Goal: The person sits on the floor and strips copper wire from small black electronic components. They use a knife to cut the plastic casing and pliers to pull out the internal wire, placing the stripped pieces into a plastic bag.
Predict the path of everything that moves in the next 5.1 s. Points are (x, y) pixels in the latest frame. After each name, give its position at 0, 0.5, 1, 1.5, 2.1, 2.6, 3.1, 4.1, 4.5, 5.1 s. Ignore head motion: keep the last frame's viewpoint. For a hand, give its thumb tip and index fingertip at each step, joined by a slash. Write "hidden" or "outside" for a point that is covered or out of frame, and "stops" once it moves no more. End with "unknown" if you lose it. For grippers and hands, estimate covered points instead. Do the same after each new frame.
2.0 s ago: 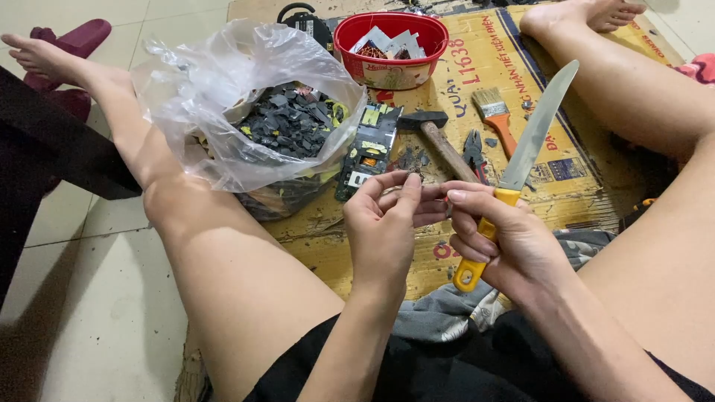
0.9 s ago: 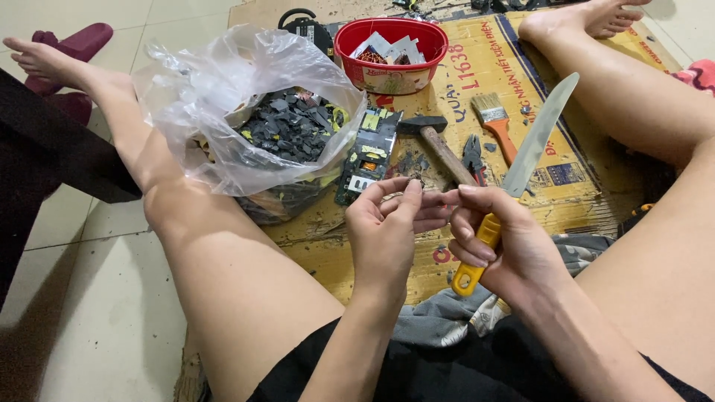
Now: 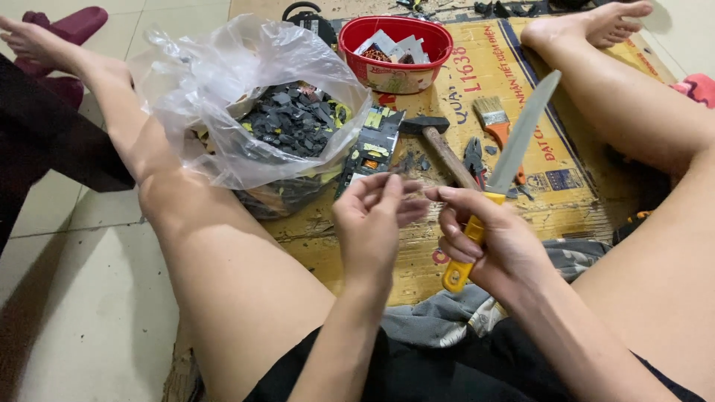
yellow-handled knife: (497, 190) (362, 96) (494, 148) (477, 139) stops
small black component with copper wire: hidden hidden (316, 134) (315, 114) (306, 114) (298, 103) (286, 110) (292, 108) (293, 103) (297, 112)
left hand: (390, 174)/(392, 176) (282, 133)/(284, 132) (316, 126)/(325, 122) (301, 110)/(315, 113) (293, 112)/(302, 117) (293, 108)/(293, 110) (279, 107)/(284, 109) (281, 108)/(286, 108) (288, 110)/(291, 111) (291, 113)/(302, 122)
right hand: (451, 193)/(429, 190) (331, 116)/(339, 99) (407, 132)/(408, 146) (321, 101)/(334, 135) (311, 112)/(314, 133) (314, 103)/(319, 127) (297, 102)/(303, 125) (297, 104)/(307, 118) (296, 110)/(308, 117) (309, 104)/(313, 125)

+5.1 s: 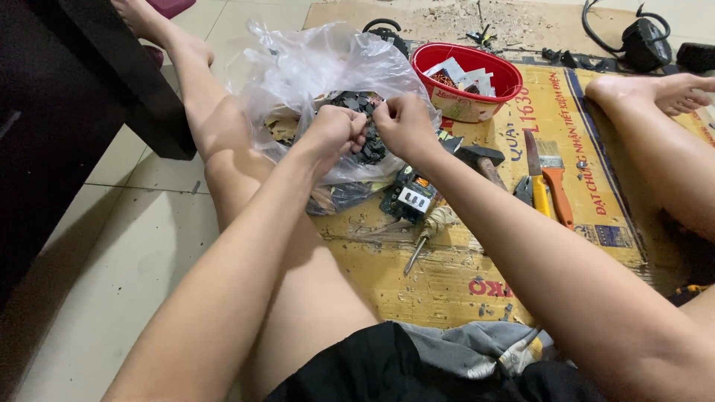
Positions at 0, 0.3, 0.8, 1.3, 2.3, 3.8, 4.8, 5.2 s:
small black component with copper wire: (369, 115) (370, 115) (377, 106) (375, 102) (373, 105) hidden hidden hidden
left hand: (361, 114)/(370, 125) (364, 114)/(373, 121) (371, 121)/(372, 114) (372, 102)/(374, 102) (363, 98)/(380, 118) (505, 207)/(523, 205) (556, 258)/(554, 219) (538, 242)/(539, 240)
right hand: (384, 109)/(382, 130) (386, 107)/(381, 131) (392, 107)/(387, 123) (387, 95)/(384, 120) (402, 107)/(397, 133) (571, 238)/(516, 214) (584, 265)/(527, 233) (578, 271)/(546, 225)

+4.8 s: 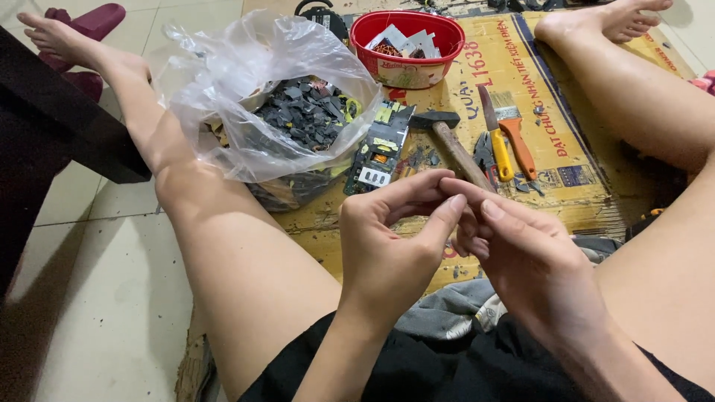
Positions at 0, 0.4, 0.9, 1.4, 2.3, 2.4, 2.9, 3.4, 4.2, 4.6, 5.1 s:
left hand: (457, 207)/(452, 171) (444, 196)/(449, 194) (446, 196)/(454, 195) (449, 199)/(456, 193) (446, 199)/(455, 202) (450, 196)/(459, 198) (459, 198)/(465, 195) (446, 196)/(459, 203) (445, 196)/(454, 199) (453, 208)/(458, 204) (451, 214)/(456, 204)
right hand: (493, 210)/(444, 189) (490, 216)/(462, 178) (482, 221)/(452, 185) (481, 221)/(452, 185) (493, 216)/(464, 180) (509, 210)/(470, 180) (503, 218)/(464, 186) (472, 231)/(444, 194) (504, 209)/(461, 187) (492, 222)/(459, 190) (484, 228)/(454, 192)

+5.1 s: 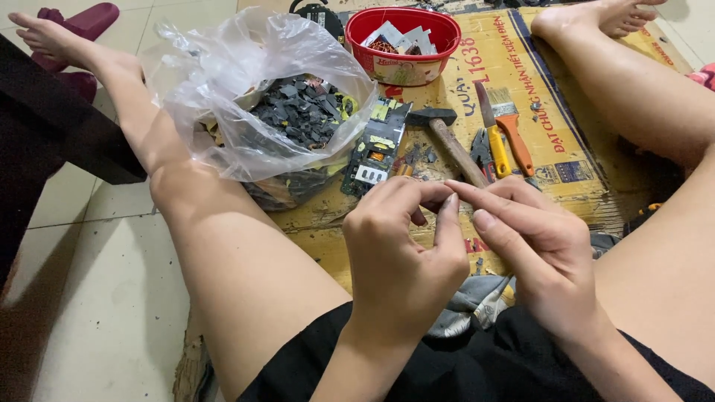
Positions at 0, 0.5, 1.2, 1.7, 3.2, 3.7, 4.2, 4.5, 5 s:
left hand: (448, 210)/(452, 200) (448, 209)/(444, 211) (451, 199)/(455, 197) (456, 197)/(463, 187) (358, 70)/(380, 91) (295, 78)/(325, 69) (250, 87)/(288, 70) (254, 95)/(280, 95) (291, 90)/(314, 108)
right hand: (481, 224)/(451, 189) (476, 229)/(446, 194) (506, 210)/(463, 181) (510, 210)/(466, 182) (322, 49)/(318, 80) (285, 57)/(286, 77) (246, 86)/(249, 97) (245, 85)/(244, 94) (274, 49)/(264, 78)

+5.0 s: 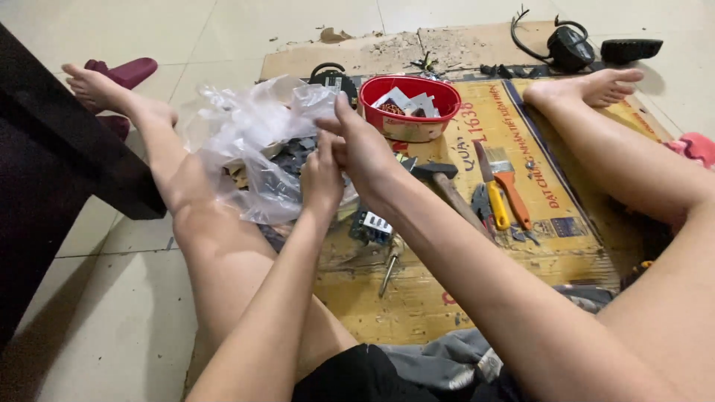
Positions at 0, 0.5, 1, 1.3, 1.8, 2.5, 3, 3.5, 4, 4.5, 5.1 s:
left hand: (335, 133)/(349, 149) (309, 116)/(329, 112) (312, 91)/(318, 111) (329, 120)/(346, 128) (298, 129)/(335, 137) (347, 116)/(360, 124) (411, 141)/(405, 132) (381, 137)/(400, 147) (381, 144)/(381, 173) (411, 192)/(447, 198) (423, 202)/(463, 196)
right hand: (337, 102)/(316, 121) (300, 110)/(305, 132) (318, 122)/(313, 125) (334, 114)/(328, 133) (334, 143)/(322, 138) (327, 127)/(319, 133) (380, 115)/(358, 120) (423, 152)/(410, 140) (434, 130)/(379, 159) (534, 205)/(449, 198) (576, 205)/(476, 200)

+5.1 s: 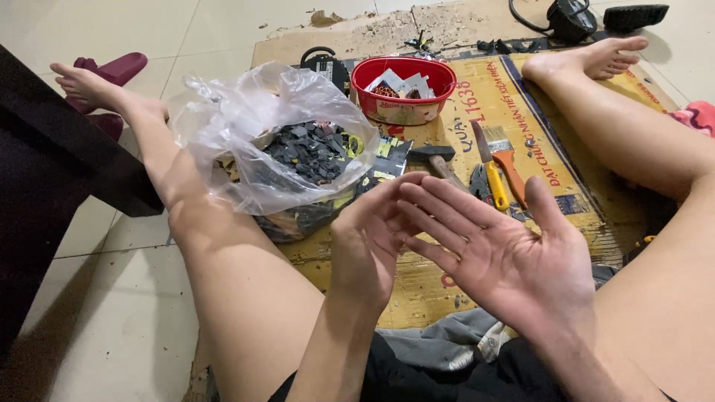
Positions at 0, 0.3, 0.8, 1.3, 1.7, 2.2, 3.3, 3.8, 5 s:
left hand: (382, 187)/(423, 176) (393, 173)/(444, 162) (344, 177)/(429, 152) (312, 146)/(358, 115) (277, 116)/(287, 121) (328, 221)/(322, 217) (294, 134)/(295, 130) (291, 135)/(293, 127) (299, 165)/(290, 157)
right hand: (528, 173)/(425, 180) (533, 176)/(434, 163) (543, 172)/(449, 163) (401, 139)/(385, 122) (334, 117)/(322, 112) (322, 173)/(330, 173) (307, 132)/(315, 144) (307, 138)/(306, 159) (317, 155)/(328, 161)

